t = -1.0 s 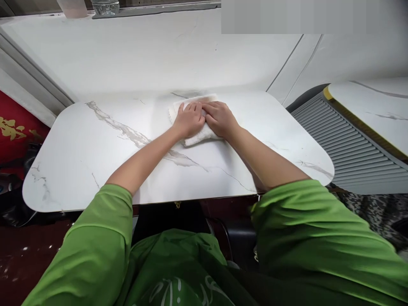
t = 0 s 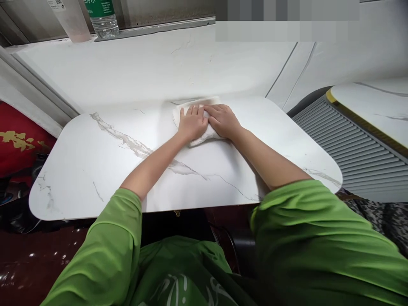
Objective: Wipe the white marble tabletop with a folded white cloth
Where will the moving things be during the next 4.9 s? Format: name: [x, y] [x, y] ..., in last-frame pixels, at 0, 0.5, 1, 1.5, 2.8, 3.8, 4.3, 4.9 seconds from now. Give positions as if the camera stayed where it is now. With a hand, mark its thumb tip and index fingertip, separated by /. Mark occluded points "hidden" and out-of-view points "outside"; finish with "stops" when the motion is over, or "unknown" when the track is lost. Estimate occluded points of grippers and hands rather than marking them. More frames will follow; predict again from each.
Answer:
folded white cloth: [198, 122] [260, 170] [282, 165] [267, 125] [237, 141] [223, 133] [213, 109] [212, 115]
left hand: [203, 116]/[202, 108] [275, 169]/[265, 149] [296, 160]/[290, 142] [272, 121]/[274, 110] [246, 137]/[244, 125] [229, 129]/[229, 119] [219, 101]/[220, 98] [216, 109]/[216, 102]
right hand: [208, 117]/[199, 109] [277, 168]/[255, 152] [298, 162]/[276, 144] [280, 122]/[263, 113] [250, 138]/[242, 124] [234, 129]/[224, 119] [224, 101]/[214, 97] [220, 109]/[212, 103]

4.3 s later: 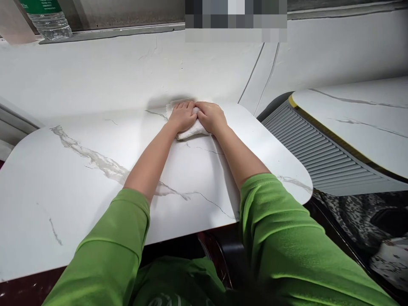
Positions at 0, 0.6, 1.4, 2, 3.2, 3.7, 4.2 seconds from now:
folded white cloth: [190, 119] [189, 125] [183, 197] [171, 157] [163, 130] [154, 184] [139, 203]
left hand: [194, 112]/[196, 109] [192, 121]/[192, 113] [186, 197]/[188, 176] [171, 152]/[177, 141] [160, 127]/[164, 119] [152, 179]/[158, 162] [137, 201]/[147, 180]
right hand: [199, 112]/[190, 108] [196, 120]/[189, 113] [193, 195]/[184, 176] [178, 149]/[170, 141] [167, 125]/[162, 121] [159, 177]/[154, 160] [146, 196]/[140, 176]

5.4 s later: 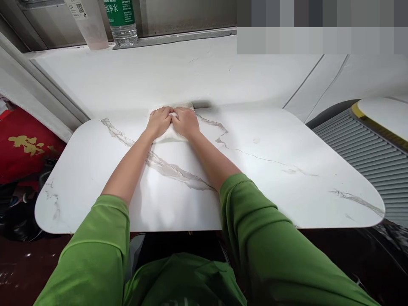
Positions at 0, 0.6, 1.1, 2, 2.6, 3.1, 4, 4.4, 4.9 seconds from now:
folded white cloth: [171, 122] [168, 147] [148, 192] [144, 138] [146, 123] [142, 139] [85, 198] [90, 168] [101, 138]
left hand: [168, 116]/[174, 113] [168, 140]/[173, 134] [144, 189]/[151, 176] [141, 136]/[147, 130] [142, 121]/[148, 115] [137, 138]/[145, 131] [78, 197]/[88, 182] [86, 166]/[94, 156] [98, 135]/[104, 129]
right hand: [174, 116]/[169, 116] [174, 141]/[169, 135] [151, 191]/[147, 171] [146, 135]/[143, 127] [148, 119]/[145, 116] [142, 137]/[142, 128] [76, 201]/[84, 176] [88, 166]/[92, 151] [100, 135]/[102, 129]

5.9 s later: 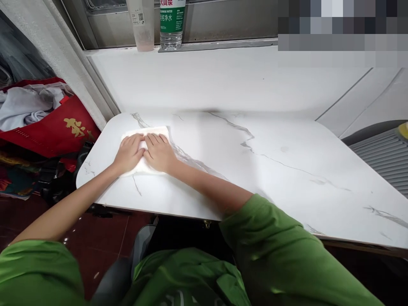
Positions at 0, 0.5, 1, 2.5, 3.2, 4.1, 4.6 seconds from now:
folded white cloth: [144, 150] [166, 180] [172, 133] [211, 188] [221, 153] [219, 124] [234, 154]
left hand: [142, 149]/[146, 141] [162, 177]/[167, 164] [171, 131]/[174, 126] [217, 185]/[214, 170] [223, 149]/[226, 138] [220, 118]/[223, 113] [239, 150]/[240, 140]
right hand: [145, 149]/[145, 138] [167, 180]/[162, 162] [176, 131]/[170, 124] [221, 187]/[208, 168] [230, 149]/[218, 140] [225, 118]/[219, 113] [245, 151]/[236, 140]

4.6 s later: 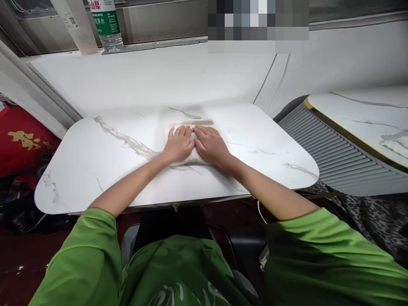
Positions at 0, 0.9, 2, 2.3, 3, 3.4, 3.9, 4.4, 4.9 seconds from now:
folded white cloth: [190, 144] [233, 157] [207, 118] [217, 142] [267, 161] [254, 136] [239, 113] [233, 108] [230, 125]
left hand: [192, 139]/[192, 131] [234, 149]/[235, 139] [208, 115]/[209, 109] [223, 138]/[219, 128] [276, 156]/[272, 143] [260, 131]/[259, 123] [243, 109]/[245, 102] [239, 103]/[239, 99] [234, 120]/[234, 113]
right hand: [196, 139]/[190, 131] [239, 150]/[228, 139] [214, 115]/[206, 112] [227, 140]/[216, 130] [280, 154]/[263, 146] [266, 132]/[252, 123] [249, 108]/[237, 104] [244, 103]/[234, 99] [239, 120]/[229, 115]

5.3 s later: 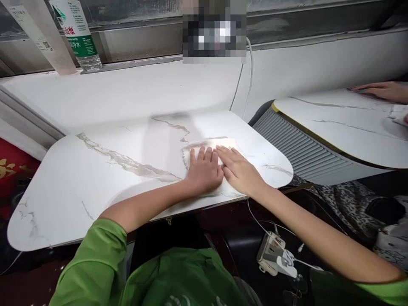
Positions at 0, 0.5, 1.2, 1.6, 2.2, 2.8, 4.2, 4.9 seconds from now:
folded white cloth: [212, 167] [200, 156] [186, 125] [184, 126] [185, 180] [170, 159] [160, 154] [143, 168]
left hand: [218, 165]/[215, 151] [205, 153]/[202, 143] [184, 119]/[186, 116] [184, 122]/[184, 117] [185, 180]/[185, 164] [171, 154]/[170, 143] [158, 151]/[161, 142] [138, 167]/[143, 156]
right hand: [222, 165]/[210, 151] [209, 154]/[200, 143] [189, 120]/[183, 115] [188, 123]/[183, 117] [189, 181]/[183, 164] [176, 154]/[169, 145] [163, 151]/[160, 140] [145, 166]/[142, 153]

